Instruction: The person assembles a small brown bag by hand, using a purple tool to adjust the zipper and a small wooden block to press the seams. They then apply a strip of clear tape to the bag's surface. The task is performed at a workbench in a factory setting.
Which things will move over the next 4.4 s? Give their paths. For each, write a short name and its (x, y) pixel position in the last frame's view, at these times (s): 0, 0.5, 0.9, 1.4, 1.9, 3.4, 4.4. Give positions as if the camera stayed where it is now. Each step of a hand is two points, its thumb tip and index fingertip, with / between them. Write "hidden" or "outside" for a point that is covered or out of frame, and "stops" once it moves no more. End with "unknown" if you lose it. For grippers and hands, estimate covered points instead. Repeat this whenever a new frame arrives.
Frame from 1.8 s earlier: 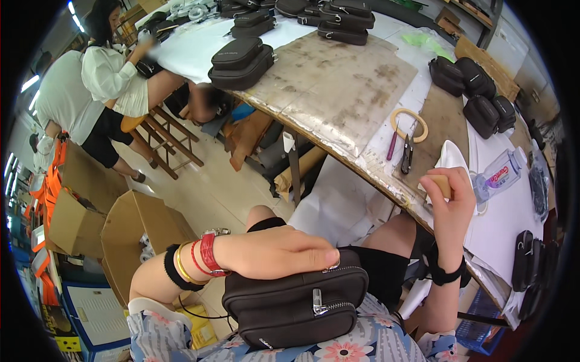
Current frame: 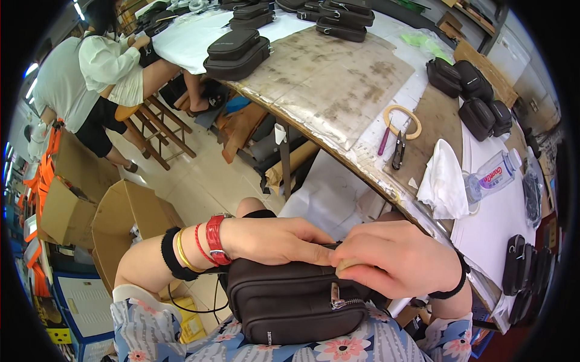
small tan block: (346, 266) (350, 260) (355, 259) (347, 258) (348, 260) (328, 270) hidden
left hand: (337, 258)/(341, 263) (338, 254)/(339, 263) (339, 253)/(339, 263) (335, 255)/(337, 261) (334, 256)/(337, 260) (335, 258)/(337, 260) (322, 259)/(324, 268)
right hand: (342, 278)/(339, 263) (344, 273)/(339, 258) (344, 274)/(341, 258) (340, 273)/(339, 259) (338, 275)/(337, 260) (352, 280)/(341, 268) (368, 286)/(351, 273)

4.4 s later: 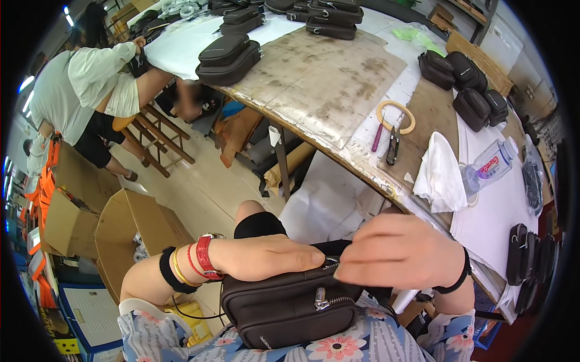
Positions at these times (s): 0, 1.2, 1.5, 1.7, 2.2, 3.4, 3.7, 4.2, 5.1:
small dark brown zippered bag: (292, 300) (295, 282) (308, 291) (317, 289) (314, 297) (318, 294) (320, 292) (334, 252) (388, 188)
small tan block: hidden (348, 251) (356, 257) (371, 235) (334, 256) (352, 249) (353, 249) (428, 170) hidden
left hand: (319, 258)/(323, 267) (300, 268)/(309, 246) (311, 273)/(317, 257) (317, 274)/(318, 262) (320, 278)/(316, 267) (322, 282)/(321, 269) (323, 283)/(322, 270) (314, 252)/(315, 232) (331, 179)/(324, 145)
right hand: (365, 283)/(347, 271) (326, 260)/(339, 244) (339, 266)/(349, 251) (363, 242)/(361, 232) (325, 266)/(322, 249) (339, 265)/(336, 251) (338, 266)/(337, 251) (426, 175)/(431, 158) (424, 265)/(455, 169)

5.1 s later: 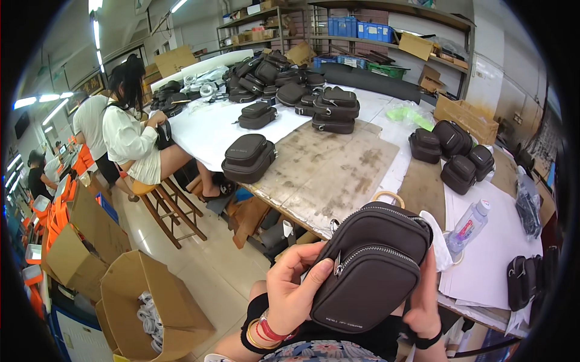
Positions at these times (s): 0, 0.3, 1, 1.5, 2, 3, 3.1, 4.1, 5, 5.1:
small dark brown zippered bag: (372, 267) (386, 270) (391, 278) (391, 279) (376, 287) (337, 353) (335, 353) outside outside outside
left hand: (331, 265)/(326, 243) (343, 273)/(340, 242) (338, 284)/(340, 255) (335, 283)/(336, 256) (337, 284)/(341, 253) (335, 344)/(336, 331) (334, 345)/(338, 332) (341, 347)/(341, 337) (335, 346)/(337, 336) (335, 345)/(336, 334)
right hand: (403, 315)/(431, 241) (428, 301)/(428, 242) (440, 295)/(405, 263) (436, 311)/(433, 245) (357, 334)/(413, 291) unknown

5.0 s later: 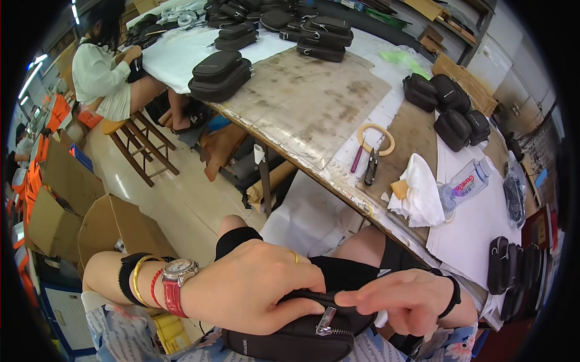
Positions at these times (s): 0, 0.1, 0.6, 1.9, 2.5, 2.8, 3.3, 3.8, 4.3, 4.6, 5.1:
small dark brown zippered bag: (297, 331) (296, 331) (297, 329) (310, 328) (311, 330) (313, 331) (316, 330) (310, 320) (213, 271) (232, 266) (259, 243)
left hand: (312, 307)/(314, 293) (311, 306)/(313, 290) (316, 304)/(316, 288) (323, 311)/(321, 293) (324, 310)/(318, 292) (328, 310)/(323, 294) (333, 308)/(323, 294) (314, 296)/(312, 283) (209, 241)/(215, 238) (237, 265)/(241, 262) (230, 232)/(238, 217)
right hand: (385, 311)/(351, 304) (348, 321)/(317, 293) (346, 303)/(329, 287) (352, 289)/(349, 280) (344, 293)/(341, 291) (352, 294)/(344, 292) (357, 292)/(352, 291) (366, 276)/(349, 259) unknown

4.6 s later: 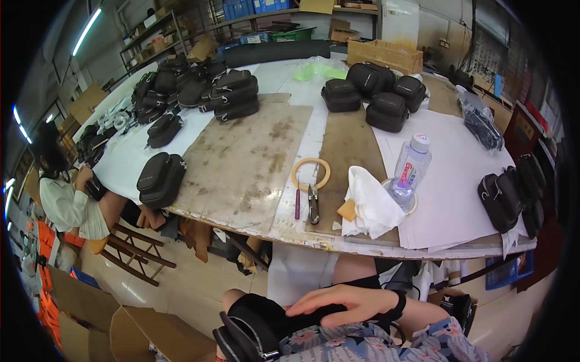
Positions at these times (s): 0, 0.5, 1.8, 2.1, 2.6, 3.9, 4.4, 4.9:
small dark brown zippered bag: (249, 331) (254, 307) (214, 278) (210, 273) (191, 274) (189, 287) (223, 290) (291, 275)
left hand: (253, 329)/(256, 324) (228, 307)/(229, 292) (200, 295)/(171, 265) (189, 293)/(171, 266) (181, 300)/(184, 281) (181, 314)/(160, 293) (198, 305)/(193, 287) (286, 308)/(250, 275)
right hand: (322, 325)/(293, 312) (349, 290)/(344, 277) (349, 283)/(345, 273) (349, 283)/(345, 273) (348, 284)/(344, 274) (347, 284)/(344, 274) (327, 304)/(320, 283) (333, 295)/(316, 276)

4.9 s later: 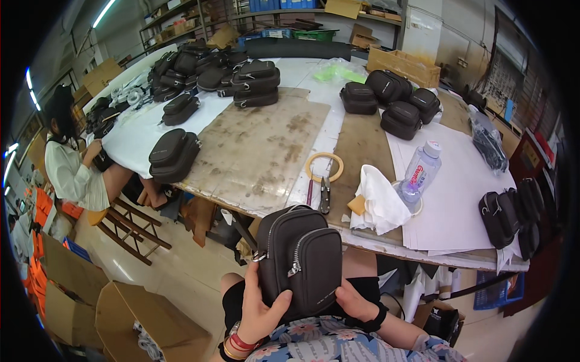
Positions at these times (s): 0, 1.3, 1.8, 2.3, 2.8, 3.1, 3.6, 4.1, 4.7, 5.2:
small dark brown zippered bag: (299, 261) (250, 174) stops
thin roll of clear tape: (324, 167) (324, 167) (327, 164) (338, 140) (310, 217) (290, 223) (294, 251) (294, 254) (287, 249) (285, 250)
left hand: (290, 294)/(257, 257) (316, 194)/(318, 186) (328, 176)/(325, 176) (328, 154)/(330, 151) (265, 222)/(283, 217) (251, 235)/(269, 229) (278, 265)/(285, 257) (292, 280)/(292, 271) (299, 280)/(293, 269) (301, 287)/(297, 273)
right hand: (335, 287)/(318, 267) (384, 236)/(382, 227) (380, 239)/(378, 227) (379, 239)/(378, 228) (360, 249)/(352, 239) (331, 252)/(328, 238) (315, 257)/(307, 244) (319, 264)/(311, 255) (321, 266)/(341, 263) (320, 267)/(338, 267)

